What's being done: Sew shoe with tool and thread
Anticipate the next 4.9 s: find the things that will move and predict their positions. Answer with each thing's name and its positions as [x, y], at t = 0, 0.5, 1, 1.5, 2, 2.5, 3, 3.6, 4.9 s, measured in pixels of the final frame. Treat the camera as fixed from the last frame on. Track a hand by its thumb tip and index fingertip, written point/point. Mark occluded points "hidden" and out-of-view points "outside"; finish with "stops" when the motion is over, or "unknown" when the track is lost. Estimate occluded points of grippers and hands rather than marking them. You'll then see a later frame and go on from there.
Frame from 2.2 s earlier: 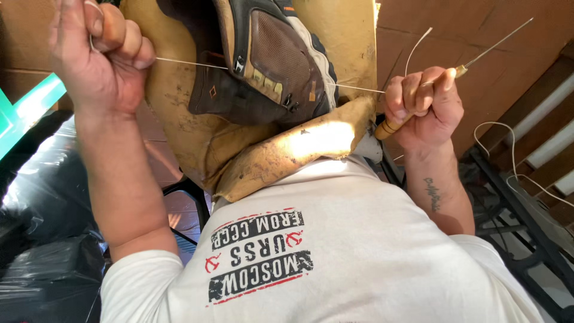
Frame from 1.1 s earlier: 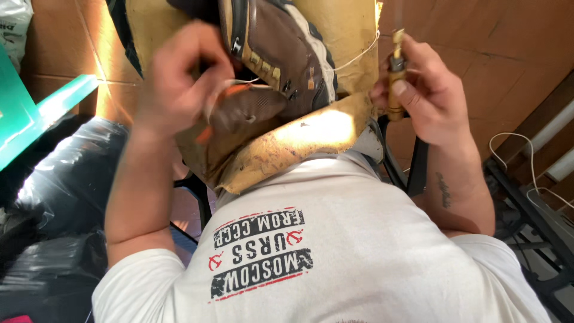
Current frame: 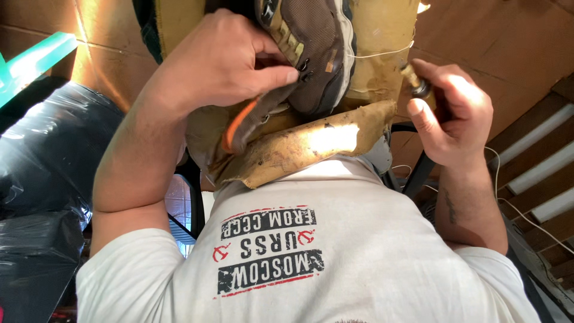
brown hiking shoe: [305, 45] [304, 49] [307, 46] [302, 43] [302, 46] [301, 41] [301, 49] [301, 48] [306, 31]
wooden-handled sewing awl: [417, 87] [407, 62] [464, 58] [403, 87] [399, 83] [400, 82] [396, 90] stops
white thread: [377, 55] [366, 66] [369, 75] stops
left hand: [291, 74]/[262, 75] [233, 35]/[231, 31] [293, 39]/outside [328, 60]/[336, 52] [324, 57]/[328, 27] [323, 54]/[325, 21] [324, 60]/[327, 30] [323, 60]/[326, 24] [323, 68]/[302, 75]
right hand: [410, 102]/[414, 70] [385, 69]/[403, 61] [467, 71]/[475, 39] [412, 101]/[406, 83] [414, 96]/[405, 82] [431, 93]/[407, 84] [426, 103]/[402, 90] [423, 110]/[400, 94] [427, 115]/[411, 94]

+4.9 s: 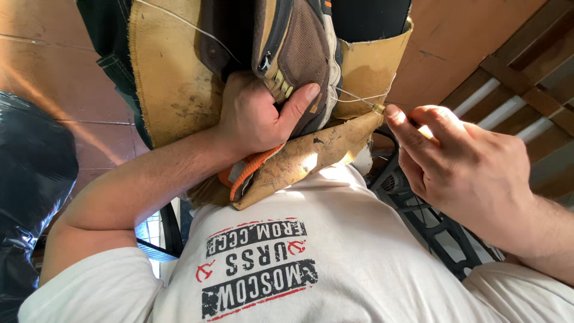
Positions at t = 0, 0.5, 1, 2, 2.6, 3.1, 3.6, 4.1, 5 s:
brown hiking shoe: [296, 56] [300, 47] [303, 49] [300, 59] [298, 60] [297, 65] [294, 64] [296, 55] [297, 69]
wooden-handled sewing awl: [381, 110] [377, 107] [373, 112] [356, 63] [353, 69] [350, 73] [349, 73] [353, 65] [396, 98]
white thread: [353, 100] [353, 100] [353, 100] [350, 73] [350, 80] [350, 84] [348, 86] [353, 78] [338, 89]
left hand: [314, 88]/[292, 95] [318, 90]/[298, 85] [320, 91]/[295, 95] [259, 58]/[238, 68] [268, 55]/[262, 54] [290, 62]/[270, 78] [281, 65]/[268, 75] [289, 55]/[271, 72] [287, 87]/[290, 81]
right hand: [407, 131]/[393, 112] [398, 128]/[383, 106] [396, 131]/[378, 114] [375, 73]/[362, 59] [376, 79]/[356, 67] [372, 85]/[354, 71] [373, 85]/[356, 69] [376, 77]/[359, 61] [332, 93]/[350, 81]

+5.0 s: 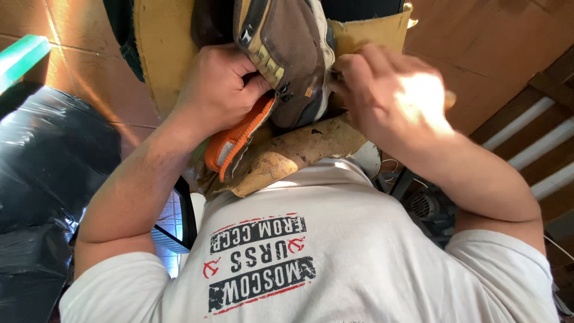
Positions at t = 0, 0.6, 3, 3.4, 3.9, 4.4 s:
brown hiking shoe: [287, 54] [280, 77] [281, 59] [277, 62] stops
wooden-handled sewing awl: [395, 83] [401, 119] hidden [401, 118] [397, 101] [468, 78]
white thread: [334, 72] [352, 113] [337, 84] [341, 93] [344, 77] [381, 43]
left hand: [278, 73]/[280, 66] [293, 98]/[303, 70] unknown
right hand: [326, 78]/[345, 64] [411, 125]/[426, 114] [302, 95]/[339, 85] [417, 123]/[393, 148] [433, 52]/[411, 90] [521, 20]/[462, 49]

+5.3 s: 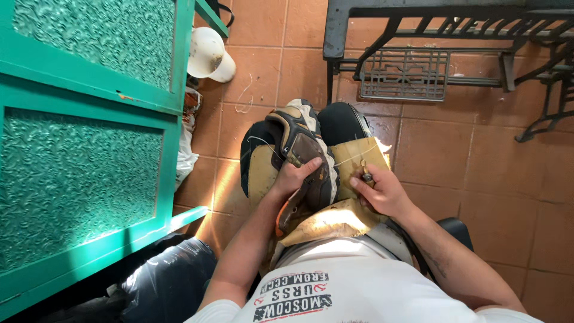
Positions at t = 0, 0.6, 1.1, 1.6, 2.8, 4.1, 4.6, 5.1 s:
wooden-handled sewing awl: [367, 176] [355, 181] [356, 181] [356, 182] [354, 182] [375, 176] [358, 176] [359, 165]
white thread: [352, 158] [352, 158] [352, 158] [352, 158] [352, 158] [349, 156] [329, 165] [286, 167]
left hand: [325, 157]/[321, 153] [319, 160]/[315, 153] [319, 159]/[315, 152] [321, 159]/[316, 154] [318, 159]/[315, 149] [272, 183]/[270, 185] [243, 169]/[252, 182] [259, 147]/[263, 163]
right hand: [351, 179]/[355, 184] [342, 187]/[354, 187] [343, 187]/[348, 184] [344, 188]/[349, 184] [343, 189]/[350, 183] [353, 181]/[359, 180] [348, 177]/[348, 167] [347, 164]/[345, 178]

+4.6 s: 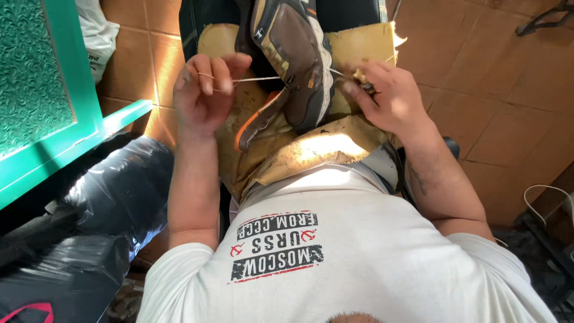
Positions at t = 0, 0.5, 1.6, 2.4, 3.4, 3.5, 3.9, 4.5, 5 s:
brown hiking shoe: [291, 58] [291, 58] [291, 58] [291, 58] [291, 58] [301, 84] [288, 77] [291, 72] [291, 69]
wooden-handled sewing awl: [365, 83] [384, 77] [385, 56] [391, 56] [412, 101] [406, 107] [383, 108] [392, 101] [402, 94]
white thread: [336, 73] [267, 76] [252, 63] [249, 59] [335, 85] stops
left hand: [190, 72]/[208, 92] [214, 24]/[223, 56] outside/[223, 31] [195, 3]/[214, 34] [275, 50]/[257, 14] [300, 66]/[287, 41] [311, 88]/[307, 71] [314, 85]/[312, 61] [309, 87]/[310, 72]
right hand: [350, 83]/[354, 69] [368, 74]/[358, 96] [373, 35]/[369, 66] [376, 40]/[369, 67] [412, 121]/[415, 81] [408, 119]/[406, 87] [400, 120]/[390, 109] [416, 111]/[398, 100] [435, 104]/[406, 92]

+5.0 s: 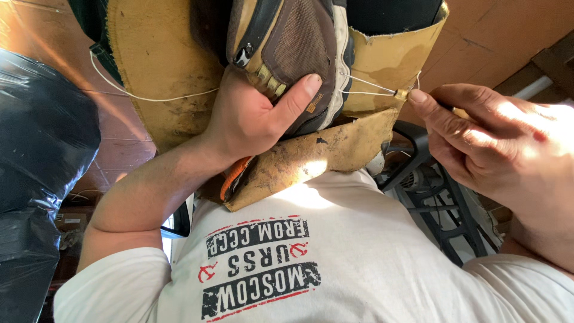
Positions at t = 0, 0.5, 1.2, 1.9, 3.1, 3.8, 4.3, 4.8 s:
brown hiking shoe: [291, 54] [298, 49] [310, 45] [312, 45] [304, 71] [309, 75] [306, 73] [306, 71]
wooden-handled sewing awl: [406, 97] [409, 102] [396, 105] [373, 87] [356, 65] [357, 73] stops
white thread: [363, 93] [363, 93] [363, 93] [363, 93] [347, 69] [357, 78] [359, 85] [358, 86]
left hand: [314, 79]/[312, 60] [303, 89]/[297, 86] [316, 91]/[312, 79] [322, 92]/[312, 86] [243, 72]/[237, 72] [285, 73]/[286, 70] [286, 70]/[274, 87] [280, 72]/[272, 87]
right hand: [437, 112]/[413, 96] [452, 124]/[419, 93] [425, 132]/[403, 108] [401, 106]/[379, 80] [382, 64]/[358, 57] [381, 76]/[362, 69] [387, 76]/[360, 69] [388, 77]/[361, 69]

